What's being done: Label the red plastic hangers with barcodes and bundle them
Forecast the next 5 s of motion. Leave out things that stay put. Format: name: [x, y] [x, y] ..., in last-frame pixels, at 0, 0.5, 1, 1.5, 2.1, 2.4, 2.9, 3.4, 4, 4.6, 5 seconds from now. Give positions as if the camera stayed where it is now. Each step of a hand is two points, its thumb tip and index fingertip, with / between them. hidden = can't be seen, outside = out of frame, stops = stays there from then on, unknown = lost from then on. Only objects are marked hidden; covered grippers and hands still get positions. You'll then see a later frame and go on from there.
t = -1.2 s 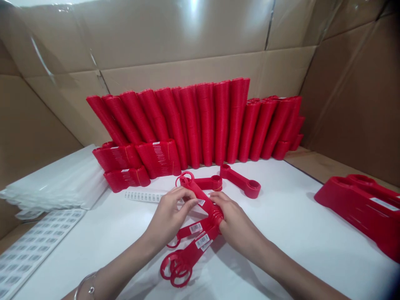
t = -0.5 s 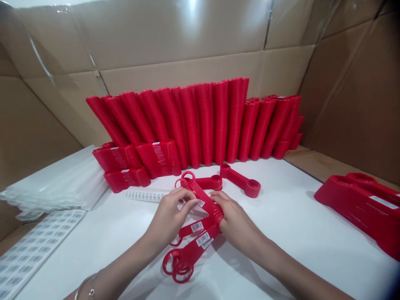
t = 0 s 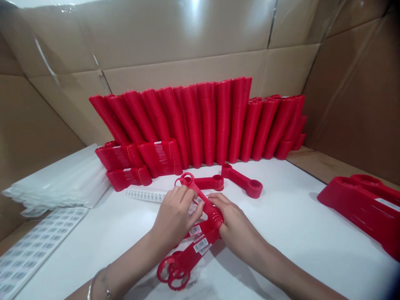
narrow white strip of barcode stickers: [154, 197] [154, 197] [154, 197] [154, 197] [154, 197] [154, 197] [154, 197] [154, 197] [148, 193] [145, 195] [137, 203]
left hand: [200, 202]/[196, 203] [198, 199]/[199, 203] [197, 197]/[198, 204] [200, 196]/[200, 202] [205, 204]/[199, 202] [202, 202]/[199, 201] [200, 199]/[194, 200] [186, 184]/[180, 176] [187, 199]/[189, 203] [186, 196]/[193, 193] [191, 195]/[191, 200]
right hand: [222, 220]/[200, 207] [224, 219]/[201, 206] [226, 215]/[204, 199] [226, 219]/[201, 198] [221, 220]/[199, 200] [221, 219]/[198, 202] [220, 222]/[196, 205] [214, 220]/[192, 204] [215, 211]/[197, 192] [212, 212]/[194, 196] [218, 214]/[197, 196]

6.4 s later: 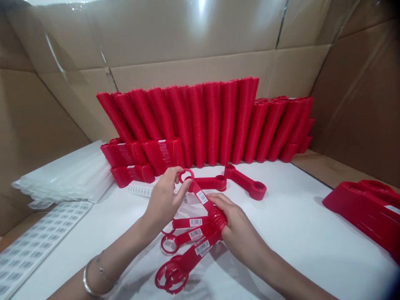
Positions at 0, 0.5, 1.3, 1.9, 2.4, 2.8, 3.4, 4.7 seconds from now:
bunch of red plastic hangers with barcode labels: [196, 232] [201, 221] [201, 223] [200, 229] [200, 235] [198, 229] [201, 219] [201, 222]
narrow white strip of barcode stickers: [144, 191] [152, 188] [131, 209] [154, 193] [154, 193] [154, 193] [146, 187] [152, 198]
left hand: [188, 179]/[184, 173] [185, 196]/[186, 204] [190, 192]/[189, 197] [201, 195]/[200, 202] [201, 194]/[196, 197] [188, 180]/[188, 173] [185, 189]/[183, 195] [199, 198]/[198, 203]
right hand: [217, 219]/[196, 199] [222, 209]/[203, 189] [226, 215]/[204, 194] [224, 220]/[200, 200] [222, 222]/[197, 200] [221, 220]/[197, 198] [225, 211]/[204, 188] [224, 215]/[202, 194]

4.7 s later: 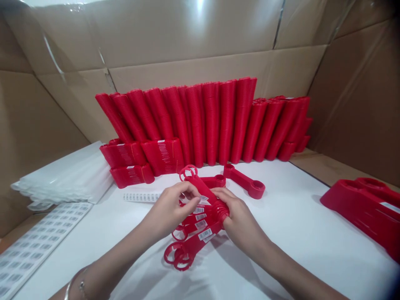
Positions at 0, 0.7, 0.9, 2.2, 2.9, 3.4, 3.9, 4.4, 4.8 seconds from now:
narrow white strip of barcode stickers: [149, 198] [149, 198] [149, 198] [138, 195] [153, 195] [153, 195] [153, 195] [136, 194] [160, 191]
left hand: [198, 198]/[197, 202] [201, 195]/[200, 201] [201, 196]/[199, 201] [181, 192]/[181, 198] [199, 194]/[198, 201] [198, 192]/[198, 197] [180, 177]/[180, 176] [178, 192]/[176, 196] [169, 180]/[166, 184]

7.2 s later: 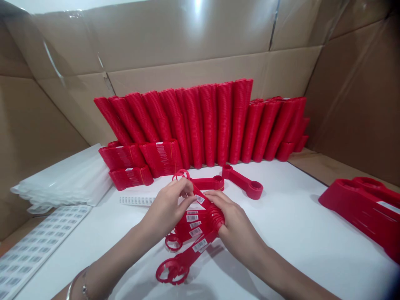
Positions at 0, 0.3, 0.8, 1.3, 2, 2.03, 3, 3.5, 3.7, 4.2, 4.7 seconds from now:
bunch of red plastic hangers with barcode labels: [196, 227] [196, 230] [193, 227] [194, 222] [195, 221] [195, 221] [196, 230] [197, 232] [192, 233] [194, 241] [199, 246]
narrow white strip of barcode stickers: [141, 202] [141, 202] [141, 202] [160, 201] [159, 190] [159, 190] [160, 203] stops
left hand: [195, 196]/[192, 198] [196, 197]/[196, 199] [184, 182]/[182, 175] [164, 193]/[168, 191] [156, 183]/[153, 185] [156, 181]/[152, 184] [199, 196]/[198, 201] [203, 202]/[200, 192] [197, 200]/[192, 193] [182, 215]/[182, 226] [183, 237]/[188, 224]
right hand: [220, 220]/[197, 196] [221, 221]/[195, 196] [216, 219]/[194, 198] [219, 215]/[198, 194] [223, 216]/[199, 194] [223, 216]/[199, 194] [221, 222]/[195, 198] [222, 224]/[194, 200] [217, 223]/[191, 205] [212, 232]/[200, 222] [217, 238]/[205, 224]

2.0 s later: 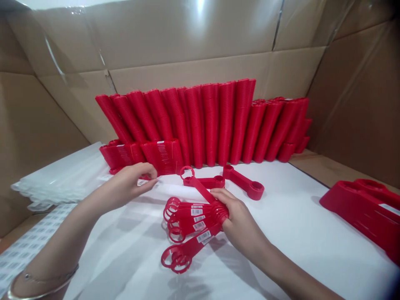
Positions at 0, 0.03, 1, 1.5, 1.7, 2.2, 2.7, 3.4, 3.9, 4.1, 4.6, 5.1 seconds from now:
bunch of red plastic hangers with barcode labels: [196, 221] [196, 221] [197, 230] [198, 232] [193, 232] [195, 240] [200, 246] [201, 254] [208, 257] [205, 257] [202, 252] [200, 249]
narrow white strip of barcode stickers: [160, 189] [160, 189] [161, 202] stops
left hand: [157, 182]/[154, 184] [157, 180]/[153, 183] [201, 196]/[200, 200] [204, 202]/[202, 191] [198, 200]/[193, 192] [183, 215]/[182, 225] [184, 237]/[189, 223] [182, 244]/[184, 255] [187, 276]/[192, 262] [179, 264]/[188, 265] [187, 265]/[183, 259] [178, 237]/[187, 239]
right hand: [224, 216]/[200, 193] [224, 216]/[200, 193] [222, 222]/[196, 198] [223, 224]/[196, 199] [218, 223]/[192, 204] [213, 232]/[201, 221] [217, 238]/[205, 224] [220, 237]/[206, 228] [222, 238]/[208, 231] [222, 242]/[208, 231] [222, 241]/[209, 228] [221, 241]/[208, 227]

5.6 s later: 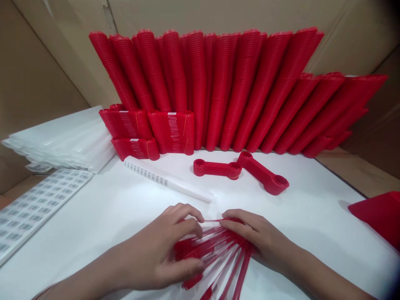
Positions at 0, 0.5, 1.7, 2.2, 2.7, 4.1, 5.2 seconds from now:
bunch of red plastic hangers with barcode labels: [216, 249] [218, 249] [216, 234] [217, 226] [222, 198] [216, 158] [215, 157]
left hand: [202, 261]/[203, 246] [198, 256]/[201, 260] [209, 296]/[211, 231] [191, 234]/[201, 214] [199, 203]/[202, 184] [208, 165]/[206, 156] [206, 176]/[205, 175]
right hand: [235, 235]/[219, 224] [235, 234]/[220, 223] [234, 222]/[222, 210] [247, 240]/[232, 212] [255, 204]/[245, 183] [232, 148]/[233, 149] [237, 179]/[234, 181]

